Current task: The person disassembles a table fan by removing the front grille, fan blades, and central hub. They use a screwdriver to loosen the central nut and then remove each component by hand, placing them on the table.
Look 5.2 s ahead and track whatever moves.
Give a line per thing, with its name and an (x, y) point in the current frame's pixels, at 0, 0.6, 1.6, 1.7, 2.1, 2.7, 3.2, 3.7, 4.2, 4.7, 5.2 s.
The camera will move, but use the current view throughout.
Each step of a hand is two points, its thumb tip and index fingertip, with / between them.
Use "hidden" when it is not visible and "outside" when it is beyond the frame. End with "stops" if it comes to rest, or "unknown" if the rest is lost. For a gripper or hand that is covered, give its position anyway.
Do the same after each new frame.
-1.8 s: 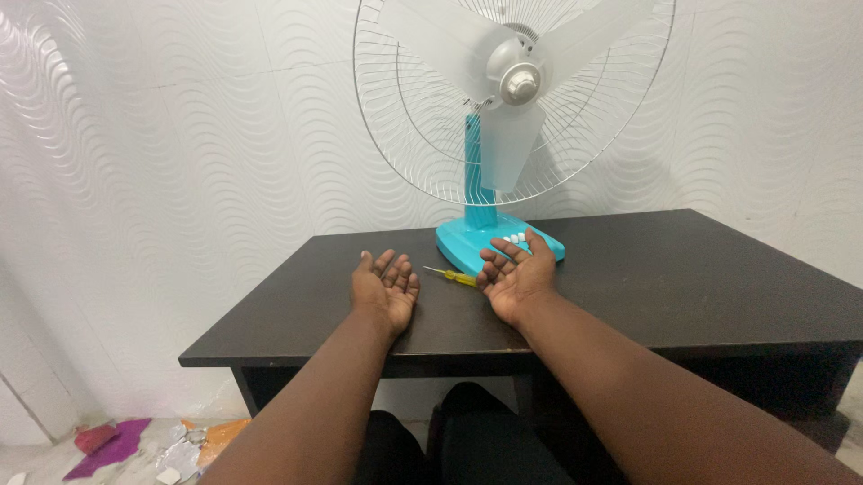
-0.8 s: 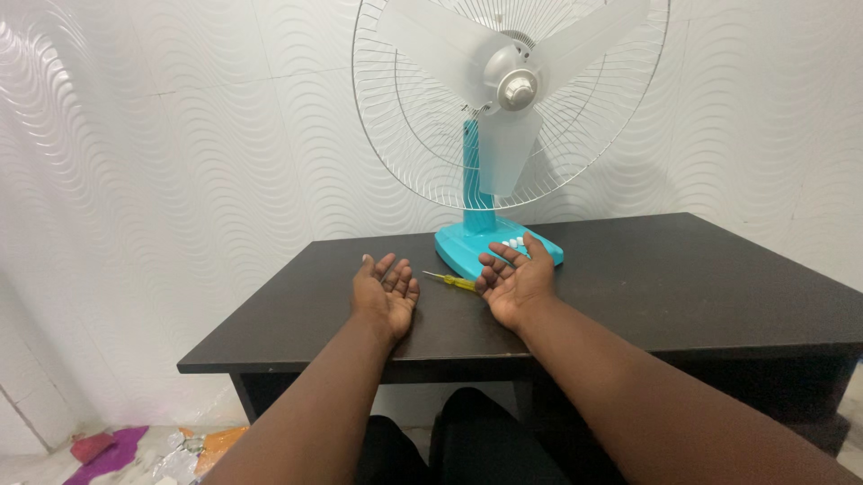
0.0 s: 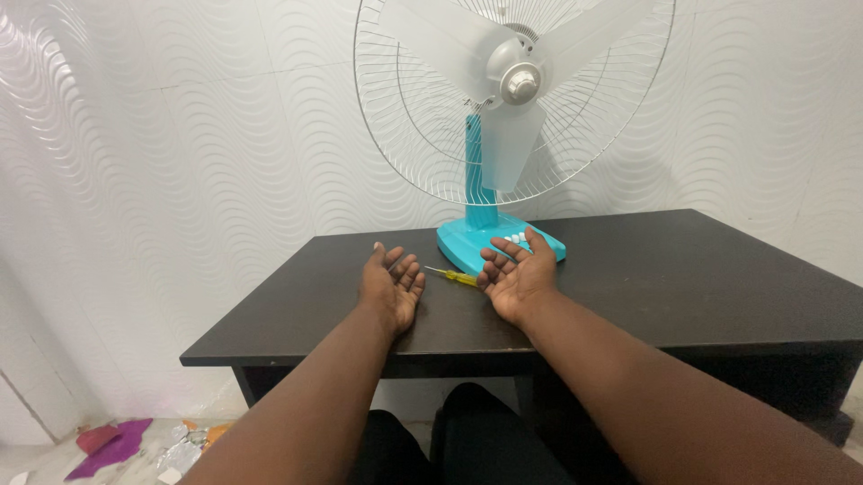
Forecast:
turquoise table fan with white grille: (502, 128) (502, 128) (501, 121) (501, 123) (497, 125) (477, 125) (471, 122) (462, 111) (449, 145) (446, 191) (444, 194)
white central blade nut: (522, 84) (522, 84) (522, 84) (522, 84) (522, 84) (482, 77) (480, 72) (461, 55) (429, 94) (400, 155) (396, 159)
left hand: (376, 247)/(402, 250) (352, 139)/(355, 150) (355, 87)/(350, 79) (354, 99)/(348, 76) (355, 112)/(343, 92) (335, 127)/(314, 113) (337, 142)/(320, 129) (338, 161)/(330, 148) (380, 227)/(373, 229) (388, 261)/(394, 278) (384, 273)/(396, 284)
right hand: (529, 231)/(493, 242) (581, 158)/(545, 172) (553, 133)/(563, 159) (557, 172)/(570, 197) (547, 218)/(565, 232) (533, 227)/(552, 237) (523, 239)/(550, 244) (561, 203)/(577, 206) (592, 188)/(629, 163) (590, 182)/(614, 148) (594, 195)/(615, 154)

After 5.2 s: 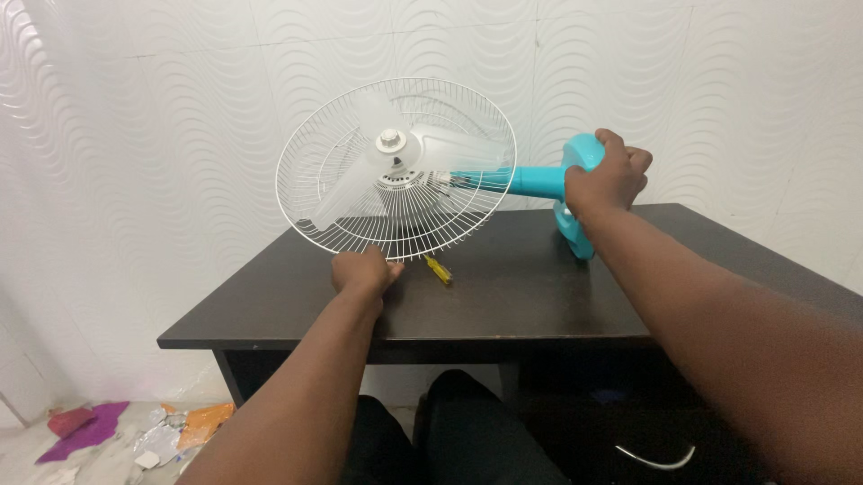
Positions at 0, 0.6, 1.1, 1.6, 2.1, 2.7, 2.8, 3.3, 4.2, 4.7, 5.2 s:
yellow screwdriver: (437, 268) (437, 268) (437, 268) (437, 268) (437, 268) (462, 274) (471, 267) (500, 253) (496, 263) (510, 243) (500, 234)
white central blade nut: (390, 137) (389, 152) (391, 154) (391, 153) (391, 153) (391, 153) (391, 153) (391, 153) (397, 159) (404, 165) (401, 166)
left hand: (374, 254)/(386, 265) (371, 267)/(386, 288) (377, 276)/(382, 290) (379, 272)/(382, 289) (380, 269)/(382, 287) (385, 269)/(380, 294) (383, 271)/(378, 294) (391, 270)/(371, 278) (444, 290)/(437, 283) (471, 282)/(453, 293) (462, 275)/(446, 290)
right hand: (581, 180)/(602, 141) (577, 195)/(609, 140) (569, 230)/(602, 162) (535, 241)/(546, 217) (449, 300)/(450, 277) (466, 285)/(472, 274) (469, 269)/(472, 263) (506, 216)/(502, 243) (480, 254)/(495, 258) (506, 222)/(518, 229) (495, 225)/(495, 243)

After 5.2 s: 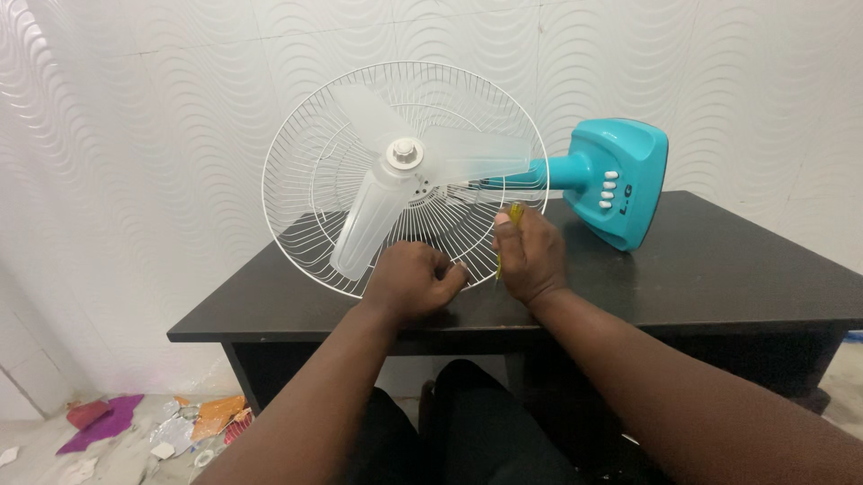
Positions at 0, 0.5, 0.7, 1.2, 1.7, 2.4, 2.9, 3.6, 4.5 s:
yellow screwdriver: (510, 234) (487, 233) (487, 230) (486, 226) (483, 223) (453, 217) stops
left hand: (466, 267)/(449, 282) (426, 202)/(410, 232) (397, 139)/(379, 133) (411, 149)/(388, 141) (414, 149)/(384, 143) (403, 146)/(382, 140) (406, 139)/(375, 135) (396, 136)/(382, 158) (381, 155)/(381, 159)
right hand: (502, 215)/(501, 233) (472, 226)/(486, 242) (471, 224)/(486, 238) (469, 220)/(484, 239) (469, 223)/(485, 222) (455, 229)/(439, 163) stops

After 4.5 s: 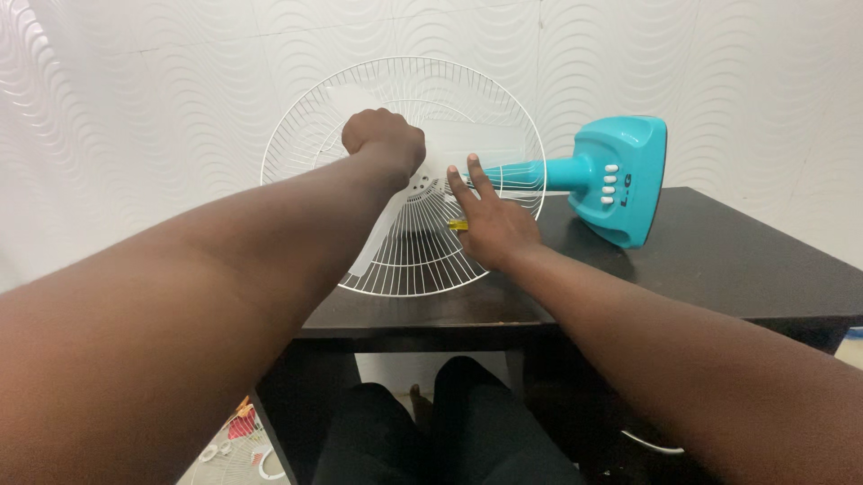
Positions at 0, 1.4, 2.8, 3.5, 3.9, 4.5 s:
yellow screwdriver: (461, 226) (463, 229) (462, 230) (462, 225) (464, 218) (434, 164)
left hand: (390, 158)/(390, 163) (415, 134)/(387, 170) (415, 131)/(392, 165) (419, 136)/(390, 164) (416, 154)/(387, 164) (412, 178)/(376, 184)
right hand: (466, 236)/(450, 168) (470, 239)/(449, 170) (474, 240)/(451, 171) (467, 237)/(450, 165) (467, 230)/(453, 166) (422, 162)/(435, 150)

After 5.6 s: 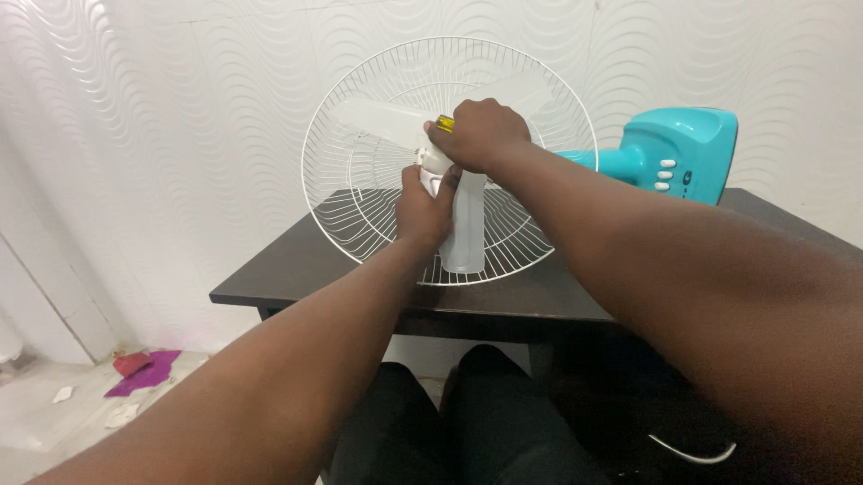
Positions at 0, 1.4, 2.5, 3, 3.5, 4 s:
yellow screwdriver: (448, 125) (482, 194) (482, 209) (475, 221) (501, 189) (478, 229)
white central blade nut: (440, 131) (444, 128) (455, 120) stops
left hand: (459, 170)/(429, 175) (450, 164)/(402, 146) (451, 118)/(440, 108) (465, 112)/(436, 118) (461, 121)/(434, 125) (458, 132)/(447, 112)
right hand: (428, 131)/(466, 139) (457, 188)/(484, 199) (466, 203)/(487, 207) (454, 221)/(470, 213) (489, 196)/(496, 201) (449, 237)/(479, 241)

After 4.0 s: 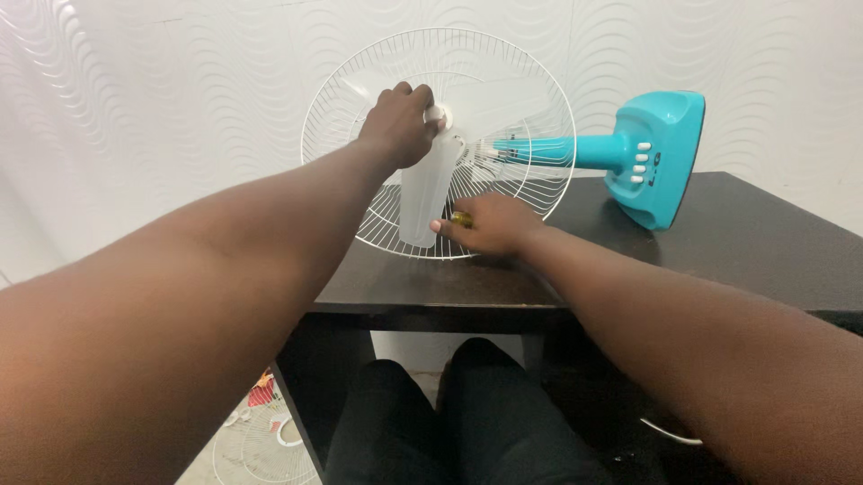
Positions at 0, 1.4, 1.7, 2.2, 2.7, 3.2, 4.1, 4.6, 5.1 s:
left hand: (440, 124)/(429, 105) (446, 128)/(439, 95) (441, 130)/(439, 102) (446, 143)/(437, 96) (445, 146)/(448, 108) (448, 146)/(443, 102) stops
right hand: (432, 226)/(462, 230) (457, 228)/(467, 209) (458, 230)/(473, 211) stops

